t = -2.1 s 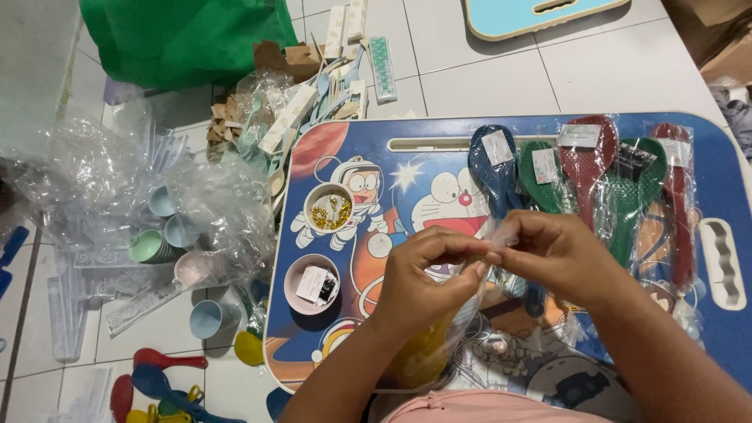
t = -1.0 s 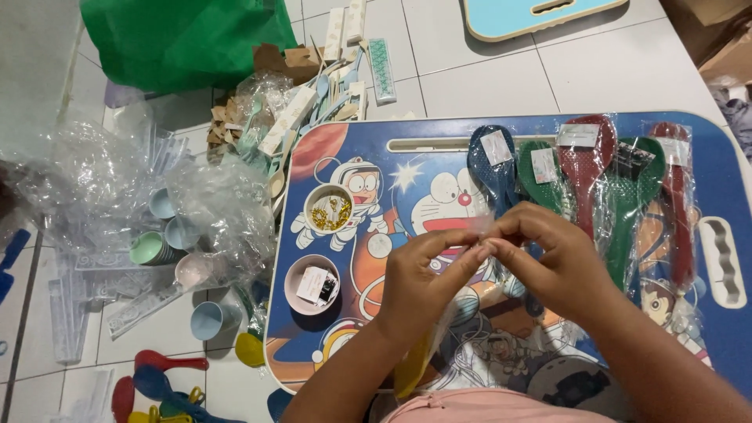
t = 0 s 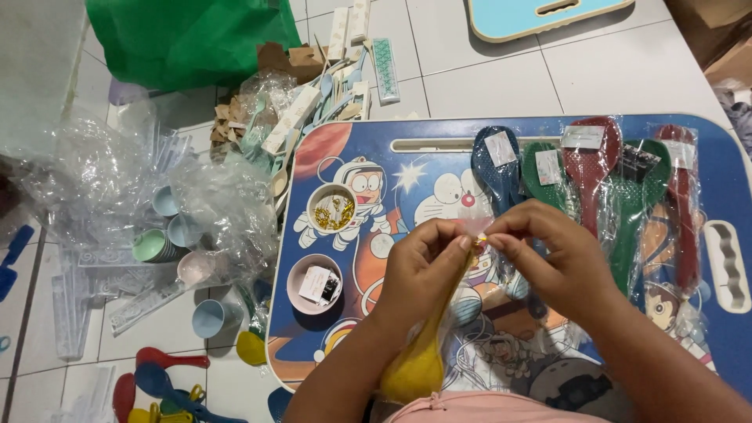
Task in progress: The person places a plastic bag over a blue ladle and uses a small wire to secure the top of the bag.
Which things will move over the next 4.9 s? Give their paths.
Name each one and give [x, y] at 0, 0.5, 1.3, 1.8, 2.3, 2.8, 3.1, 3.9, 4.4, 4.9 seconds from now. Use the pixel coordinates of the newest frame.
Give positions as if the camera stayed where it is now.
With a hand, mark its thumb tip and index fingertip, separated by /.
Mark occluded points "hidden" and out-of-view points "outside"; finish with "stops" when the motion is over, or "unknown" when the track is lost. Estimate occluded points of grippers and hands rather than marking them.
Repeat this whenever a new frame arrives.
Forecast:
left hand: [468, 241]/[475, 241] [457, 239]/[463, 238] [464, 233]/[465, 229] [468, 236]/[470, 228] [463, 234]/[465, 228] [472, 237]/[472, 232] [462, 229]/[465, 224] [471, 240]/[475, 238] [466, 231]/[468, 235] [462, 232]/[465, 237]
right hand: [499, 238]/[491, 236] [486, 249]/[483, 239] [491, 242]/[486, 238] [487, 242]/[482, 238] [493, 244]/[481, 248] [489, 253]/[488, 240] [490, 238]/[490, 235] [496, 247]/[485, 247] [490, 241]/[485, 239] [488, 248]/[484, 241]

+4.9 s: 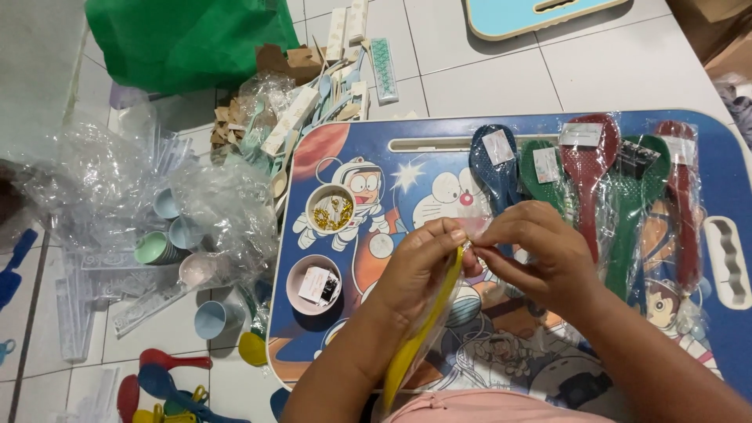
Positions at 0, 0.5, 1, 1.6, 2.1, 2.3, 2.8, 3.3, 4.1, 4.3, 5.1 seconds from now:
small gold twist wire: [468, 243] [467, 239] [479, 247] [472, 245] [465, 247] [469, 245] [484, 249] [486, 249] [478, 244] [480, 239] [458, 234]
left hand: [457, 232]/[461, 237] [454, 229]/[456, 230] [471, 242]/[474, 239] [469, 251]/[462, 241] [456, 250]/[455, 245] [462, 252]/[459, 245] [476, 263]/[475, 257] [473, 258]/[479, 259] [466, 249]/[470, 240] [469, 250]/[466, 240] [454, 233]/[452, 231]
right hand: [484, 247]/[479, 241] [489, 239]/[484, 235] [486, 249]/[483, 251] [486, 244]/[478, 242] [480, 251]/[473, 246] [484, 251]/[477, 242] [502, 253]/[484, 247] [494, 256]/[500, 247] [491, 256]/[481, 238] [492, 249]/[486, 239] [468, 251]/[460, 244]

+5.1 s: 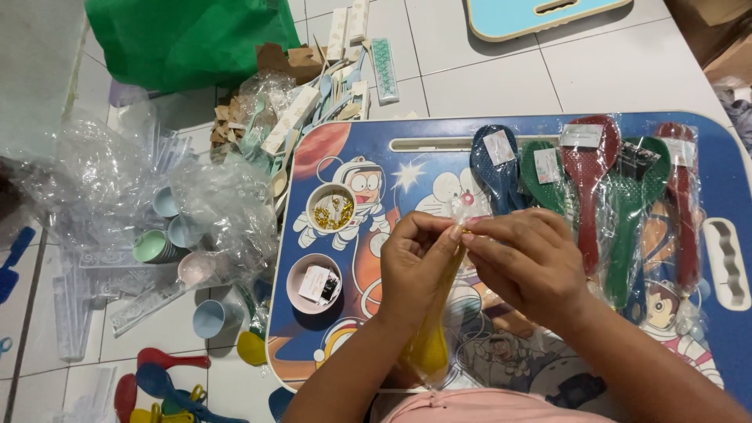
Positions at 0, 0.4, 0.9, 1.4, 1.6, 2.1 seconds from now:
yellow ladle in clear plastic bag: [437, 313] [440, 312] [437, 322] [442, 320] [447, 319] [449, 297]
small gold twist wire: [462, 233] [468, 238] [476, 240] [483, 245] [486, 249] [467, 228]
left hand: [458, 232]/[455, 230] [460, 233]/[456, 230] [475, 243]/[469, 237] [474, 251]/[476, 246] [477, 260]/[478, 249] [460, 232]/[464, 223]
right hand: [472, 250]/[464, 243] [477, 250]/[477, 240] [485, 249]/[483, 241] [490, 255]/[486, 244] [492, 258]/[491, 247] [513, 285]/[509, 270]

